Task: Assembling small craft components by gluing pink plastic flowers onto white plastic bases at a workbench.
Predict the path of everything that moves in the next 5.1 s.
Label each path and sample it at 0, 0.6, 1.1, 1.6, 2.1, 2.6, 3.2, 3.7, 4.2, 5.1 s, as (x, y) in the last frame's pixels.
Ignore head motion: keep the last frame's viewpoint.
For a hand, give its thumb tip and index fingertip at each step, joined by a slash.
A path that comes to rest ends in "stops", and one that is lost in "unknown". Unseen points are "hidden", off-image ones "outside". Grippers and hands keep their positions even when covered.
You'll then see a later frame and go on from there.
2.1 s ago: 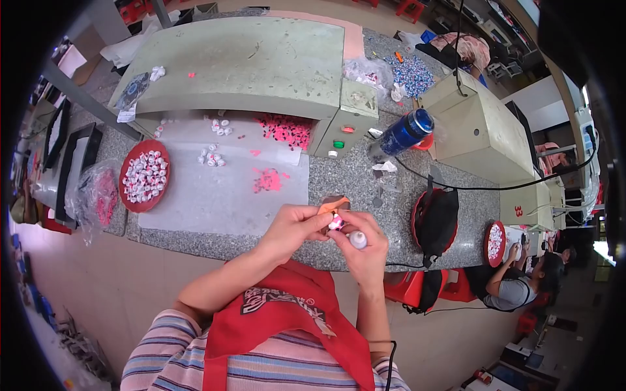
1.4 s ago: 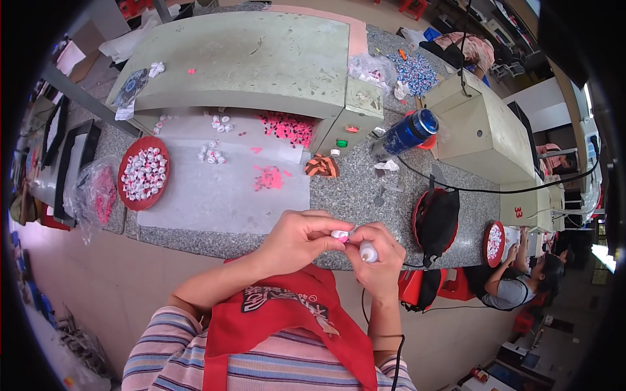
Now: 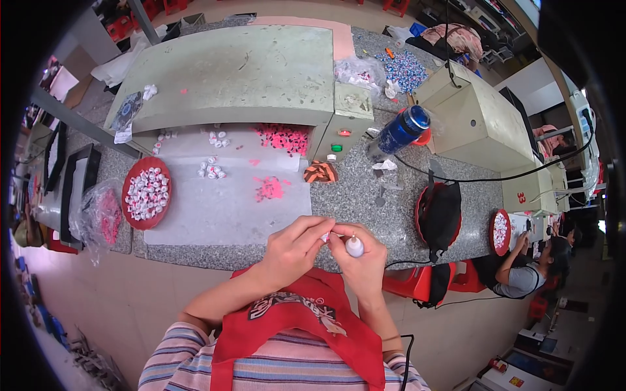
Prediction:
small white glue bottle: (354, 246) (360, 232) (364, 237) (354, 243) (368, 241) (365, 235) (356, 247) (379, 244) (385, 226) (422, 77)
white plastic figurine head: (326, 237) (334, 233) (338, 234) (337, 237) (339, 234) (341, 230) (340, 238) (344, 235) (329, 201) (275, 215)
tiny pink plastic piece: hidden hidden hidden hidden hidden hidden hidden (350, 233) (356, 220) hidden
left hand: (320, 237)/(330, 220) (327, 230)/(339, 217) (334, 231)/(343, 219) (330, 234)/(342, 223) (337, 240)/(347, 229) (335, 231)/(344, 217) (329, 233)/(346, 224) (343, 239)/(347, 224) (320, 203)/(323, 187) (267, 210)/(270, 208)
right hand: (336, 236)/(336, 228) (341, 226)/(348, 222) (347, 230)/(344, 221) (337, 235)/(339, 225) (349, 233)/(349, 225) (346, 229)/(344, 220) (341, 238)/(347, 225) (357, 235)/(352, 231) (364, 223)/(357, 219) (409, 77)/(409, 77)

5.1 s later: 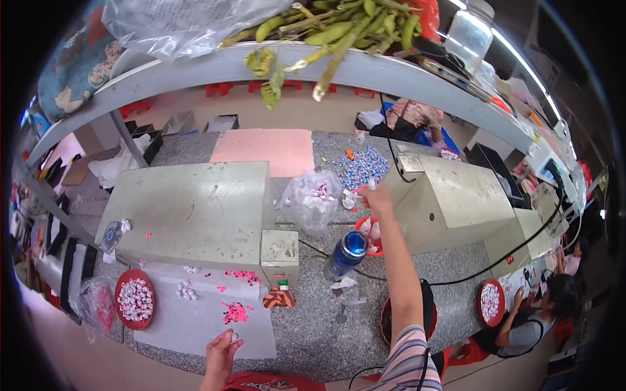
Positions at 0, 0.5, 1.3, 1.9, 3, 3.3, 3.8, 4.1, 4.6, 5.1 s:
small white glue bottle: (372, 185) (366, 267) (273, 338) (252, 364) outside outside stops
orange and brown striped cloth: (279, 299) (279, 299) (279, 299) (281, 295) (304, 335) stops
white plastic figurine head: (234, 337) (213, 330) (200, 316) (188, 313) stops
small grey sandpaper scrap: hidden hidden hidden (354, 299) (362, 293) (355, 337) (310, 384) stops
left hand: (226, 334)/(231, 331) (199, 334)/(205, 316) (218, 326)/(215, 318) (248, 347)/(258, 343) (298, 386)/(303, 385) (303, 383)/(307, 383) (307, 380)/(309, 381) stops
right hand: (359, 189)/(359, 188) (350, 270)/(356, 253) (271, 343)/(277, 337) (285, 300)/(289, 293) (364, 293)/(366, 286) (349, 332)/(351, 331) (320, 378)/(312, 377) stops

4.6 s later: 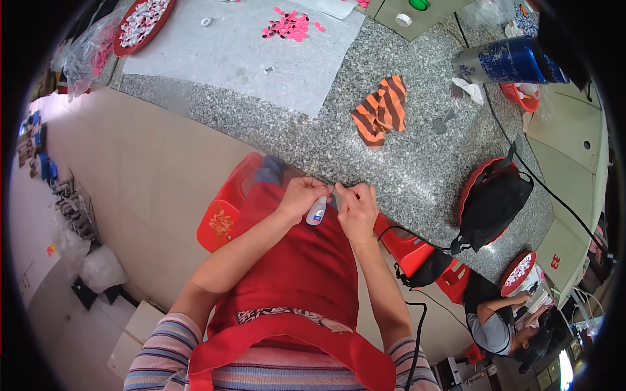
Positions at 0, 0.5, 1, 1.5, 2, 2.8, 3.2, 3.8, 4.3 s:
small white glue bottle: (316, 211) (315, 212) (311, 210) (316, 215) (314, 211) (325, 188) (329, 133) outside hidden
white plastic figurine head: (206, 22) (206, 22) (206, 22) (206, 22) (206, 22) (206, 22) (206, 22) outside hidden
left hand: (329, 188)/(327, 191) (328, 188)/(327, 190) (328, 187)/(328, 193) (328, 190)/(327, 192) (327, 187)/(325, 187) (316, 169)/(316, 166) (224, 40)/(220, 40) outside unknown
right hand: (347, 193)/(341, 186) (346, 191)/(339, 184) (347, 190)/(341, 182) (345, 195)/(339, 183) (353, 187)/(348, 175) (392, 150)/(409, 130) (315, 141)/(323, 114) unknown

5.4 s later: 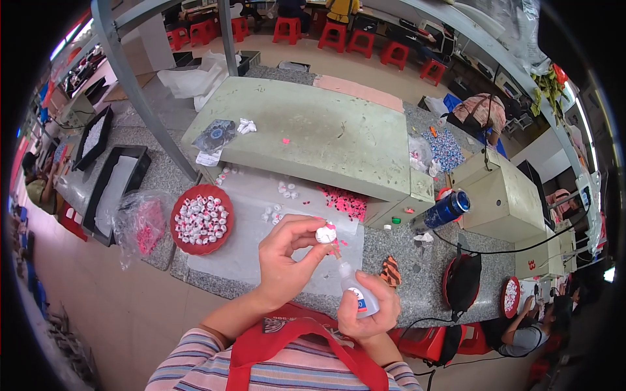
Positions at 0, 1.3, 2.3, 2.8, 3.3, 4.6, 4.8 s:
small white glue bottle: (358, 295) (351, 298) (357, 299) (355, 301) (354, 300) (347, 243) (349, 247)
white plastic figurine head: (326, 234) (317, 234) (317, 236) (317, 236) (317, 236) (297, 246) (300, 246)
right hand: (347, 288)/(366, 271) (343, 295)/(353, 277) (349, 296)/(359, 278) (344, 293)/(359, 277) (342, 292)/(357, 276) (342, 247)/(347, 243) (343, 246)/(348, 242)

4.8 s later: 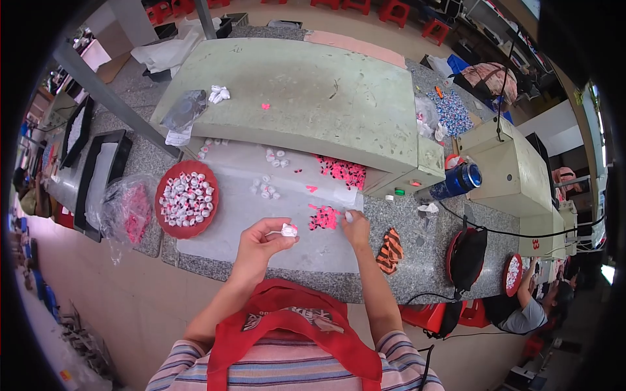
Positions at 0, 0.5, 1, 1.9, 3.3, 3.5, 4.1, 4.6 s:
small white glue bottle: (349, 217) (351, 247) (341, 262) (336, 272) (348, 254) (346, 250) (347, 245) (309, 235)
white plastic figurine head: (290, 231) (291, 230) (304, 250) (301, 253) (315, 253) (315, 250) (316, 246) (264, 224)
tiny pink plastic piece: hidden (319, 239) (312, 250) (306, 255) hidden hidden hidden hidden
left hand: (290, 240)/(288, 221) (292, 242)/(289, 222) (298, 262)/(303, 237) (298, 258)/(303, 241) (314, 264)/(310, 243) (313, 261)/(310, 239) (313, 256)/(310, 240) (261, 232)/(258, 221)
right hand: (342, 216)/(348, 211) (326, 240)/(327, 235) (311, 258)/(319, 252) (308, 262)/(311, 252) (322, 254)/(326, 244) (321, 251)/(324, 240) (320, 247)/(324, 237) (292, 236)/(294, 236)

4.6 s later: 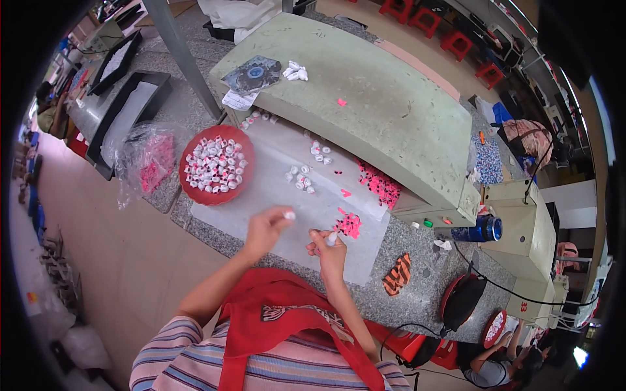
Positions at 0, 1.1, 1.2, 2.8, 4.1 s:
small white glue bottle: (332, 239) (385, 312) (384, 316) (370, 326) (377, 331)
white plastic figurine head: hidden (337, 243) (339, 246) (343, 261) (341, 257)
left hand: (284, 221)/(284, 210) (339, 257)/(349, 226) (340, 259)/(351, 229) (336, 270)/(342, 249) (332, 272)/(338, 240)
right hand: (315, 234)/(317, 235) (383, 309)/(399, 291) (379, 315)/(396, 298) (362, 319)/(377, 308) (366, 318)/(387, 311)

